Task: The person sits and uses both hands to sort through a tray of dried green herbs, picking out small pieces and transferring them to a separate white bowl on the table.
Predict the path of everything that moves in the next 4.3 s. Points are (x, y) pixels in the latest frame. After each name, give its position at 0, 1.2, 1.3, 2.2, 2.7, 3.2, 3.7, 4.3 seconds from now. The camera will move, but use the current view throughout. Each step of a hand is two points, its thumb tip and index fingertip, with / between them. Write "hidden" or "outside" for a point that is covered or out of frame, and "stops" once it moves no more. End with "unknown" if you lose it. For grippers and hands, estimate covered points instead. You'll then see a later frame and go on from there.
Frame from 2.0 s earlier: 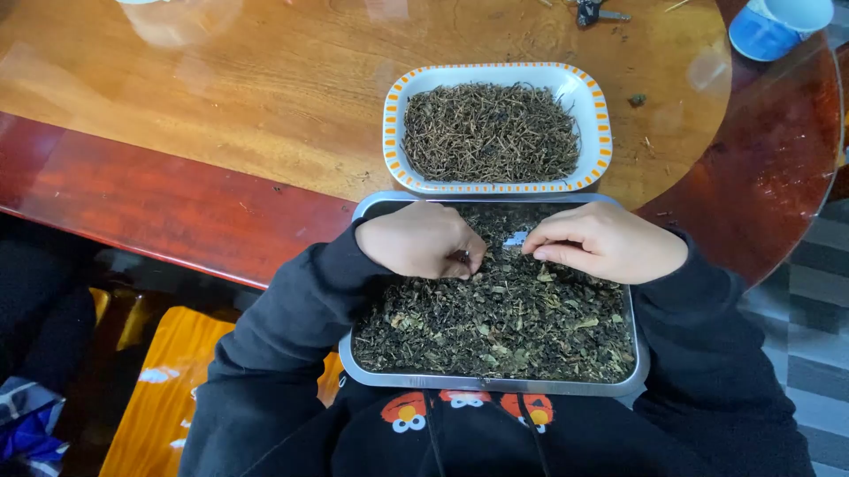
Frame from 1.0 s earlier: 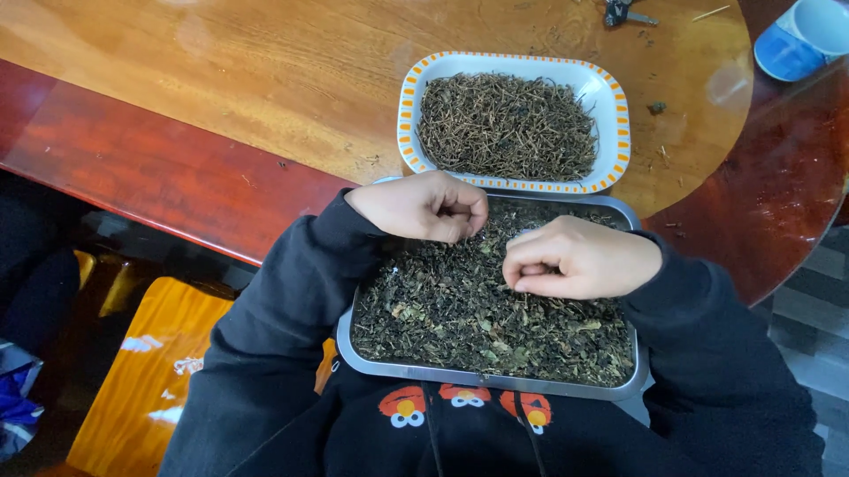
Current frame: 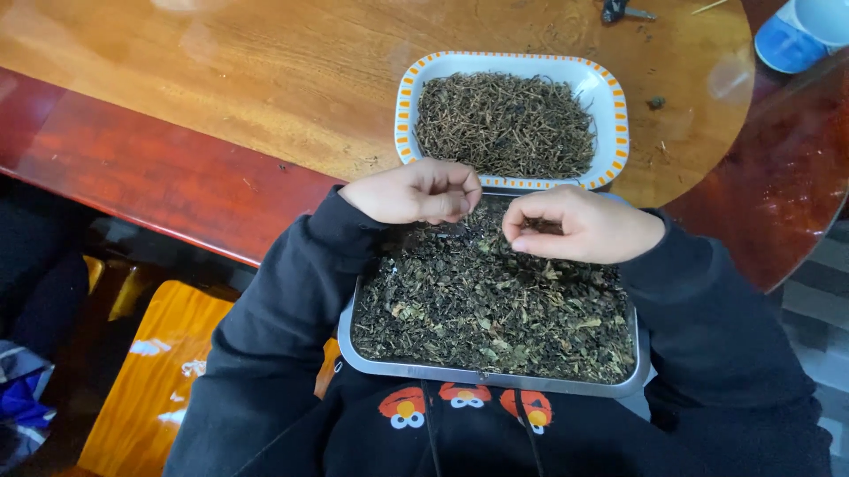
left hand: (469, 205)/(473, 213) (472, 230)/(474, 231) (472, 228)/(474, 229) (467, 230)/(472, 228) (469, 231)/(473, 228) (470, 223)/(474, 225) (479, 181)/(490, 186) (521, 129)/(540, 72)
right hand: (513, 245)/(519, 245) (510, 259)/(519, 258) (518, 267)/(524, 268) (528, 288)/(535, 284) (533, 245)/(529, 244) (536, 227)/(530, 225) (543, 107)/(524, 99) (566, 109)/(558, 47)

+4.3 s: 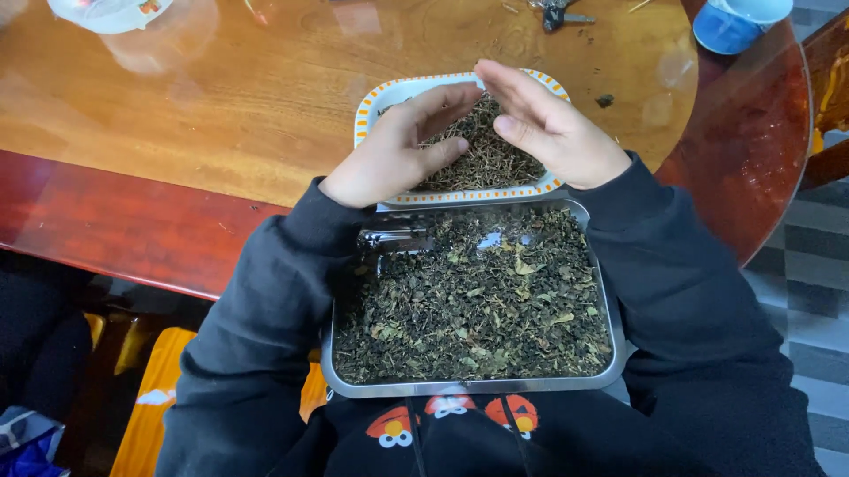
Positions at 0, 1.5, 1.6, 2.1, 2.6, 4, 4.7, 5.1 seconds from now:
pile of dried green herbs: (471, 302) (464, 302) (464, 302) (465, 279) (464, 298) (460, 283) stops
left hand: (464, 147)/(473, 92) (423, 294)/(455, 241) (414, 305)/(440, 248) (468, 354)/(473, 358) (399, 273)/(423, 258) (359, 288)/(348, 316) (414, 317)/(414, 317) (489, 331)/(487, 334)
right hand: (500, 123)/(486, 68) (489, 282)/(467, 251) (483, 276)/(460, 242) (494, 257)/(475, 234) (491, 249)/(482, 240) (483, 304)/(483, 308) (550, 294)/(554, 298) (564, 299)/(576, 303)

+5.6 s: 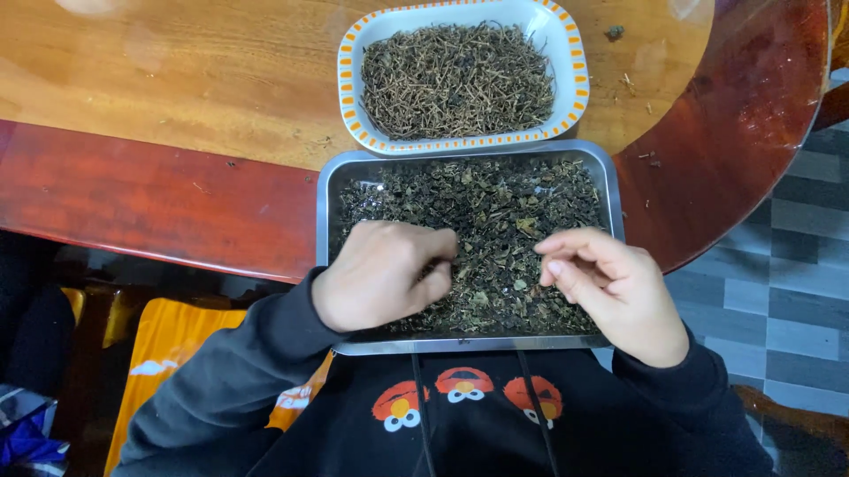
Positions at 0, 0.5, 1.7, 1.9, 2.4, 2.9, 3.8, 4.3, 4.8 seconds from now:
pile of dried green herbs: (480, 249) (480, 249) (480, 249) (480, 249) (480, 249) (480, 249) (467, 257) (469, 255) (458, 259)
left hand: (438, 269)/(441, 263) (421, 248)/(431, 257) (444, 252)/(441, 253) (429, 225)/(431, 232) (420, 228)/(408, 248) (444, 119)/(460, 76) (444, 227)/(449, 205) (451, 226)/(457, 211) (487, 223)/(475, 210)
right hand: (552, 268)/(538, 251) (462, 281)/(466, 281) (454, 249)/(452, 249) (472, 217)/(464, 218) (465, 87)/(461, 65) (560, 198)/(551, 159) (501, 216)/(500, 201) (500, 217)/(499, 209) (510, 207)/(515, 207)

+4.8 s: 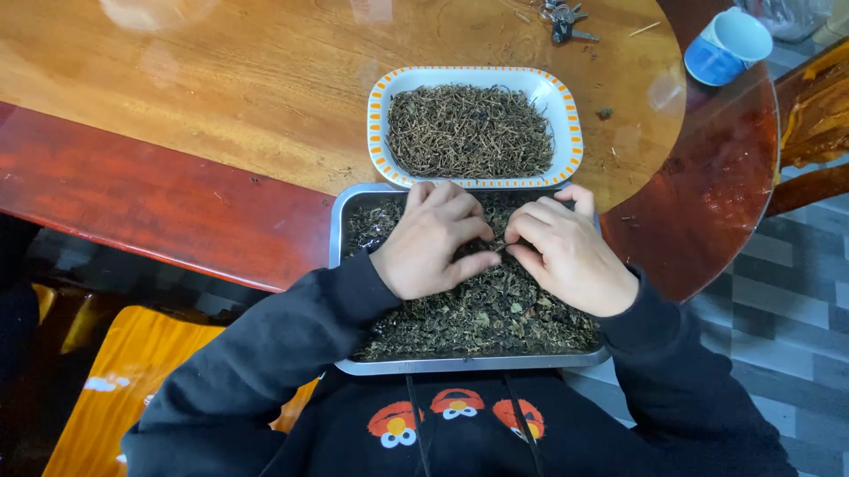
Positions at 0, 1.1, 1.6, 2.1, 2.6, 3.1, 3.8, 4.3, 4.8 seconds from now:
left hand: (497, 254)/(486, 242) (455, 211)/(448, 211) (458, 210)/(450, 213) (457, 187)/(438, 200) (404, 317)/(440, 222) (460, 293)/(481, 242) (475, 247)/(471, 248) (459, 253)/(453, 251) (468, 257)/(470, 257)
right hand: (514, 244)/(520, 245) (494, 266)/(500, 256) (509, 199)/(510, 186) (558, 262)/(553, 217) (560, 330)/(540, 259) (507, 289)/(496, 247) (546, 276)/(542, 251) (524, 274)/(518, 255) (492, 281)/(484, 263)

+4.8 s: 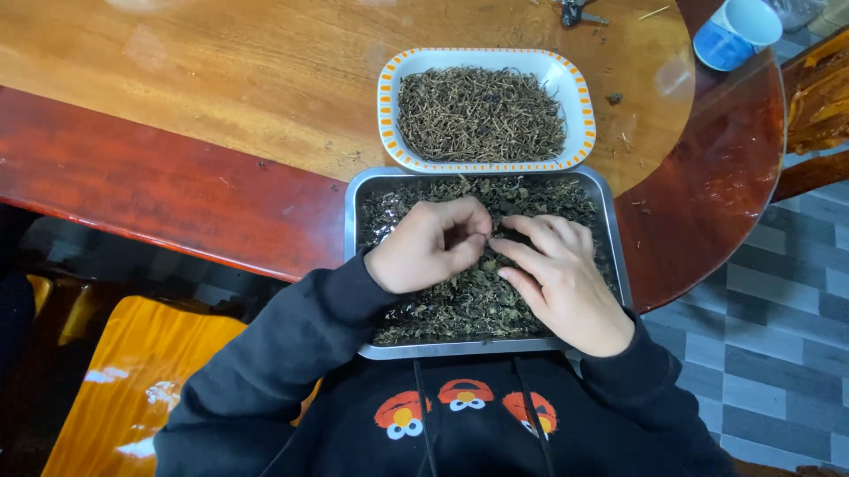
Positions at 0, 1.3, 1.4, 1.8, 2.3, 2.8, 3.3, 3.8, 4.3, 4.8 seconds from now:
left hand: (482, 242)/(484, 242) (436, 261)/(440, 255) (430, 245)/(434, 242) (422, 231)/(428, 233) (438, 254)/(440, 250) (438, 268)/(437, 264) (439, 256)/(433, 261) (440, 266)/(443, 259) (432, 265)/(429, 262) (416, 240)/(417, 251)
right hand: (505, 266)/(497, 249) (461, 307)/(458, 305) (445, 321)/(445, 312) (450, 285)/(448, 288) (488, 213)/(490, 214) (497, 193)/(497, 194) (500, 188)/(489, 185) (496, 194)/(489, 211) (466, 219)/(473, 232) (466, 255)/(469, 260)

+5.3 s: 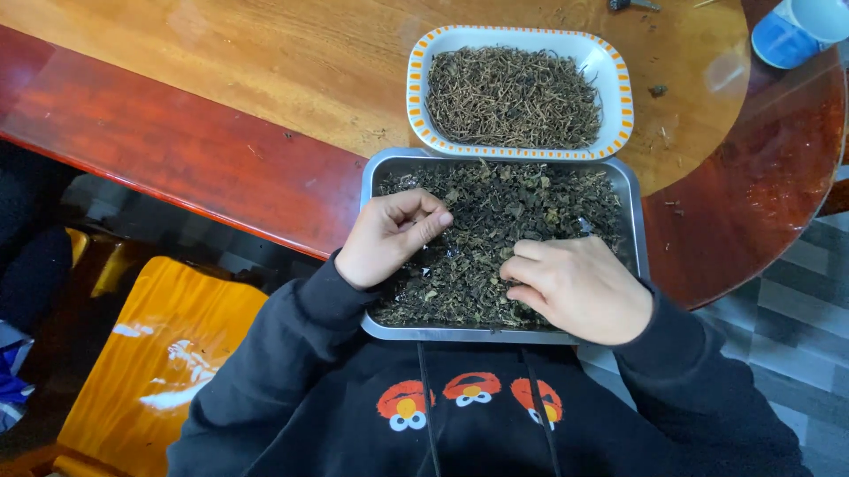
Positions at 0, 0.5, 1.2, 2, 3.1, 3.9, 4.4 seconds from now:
left hand: (448, 216)/(449, 222) (454, 219)/(454, 225) (450, 225)/(440, 227) (435, 205)/(442, 192) (424, 200)/(445, 180) (453, 242)/(449, 237) (442, 226)/(444, 224)
right hand: (509, 291)/(524, 283) (510, 260)/(513, 265) (507, 210)/(509, 207) (493, 204)/(497, 216) (492, 229)/(493, 231) (520, 188)/(511, 194) (507, 222)/(510, 225)

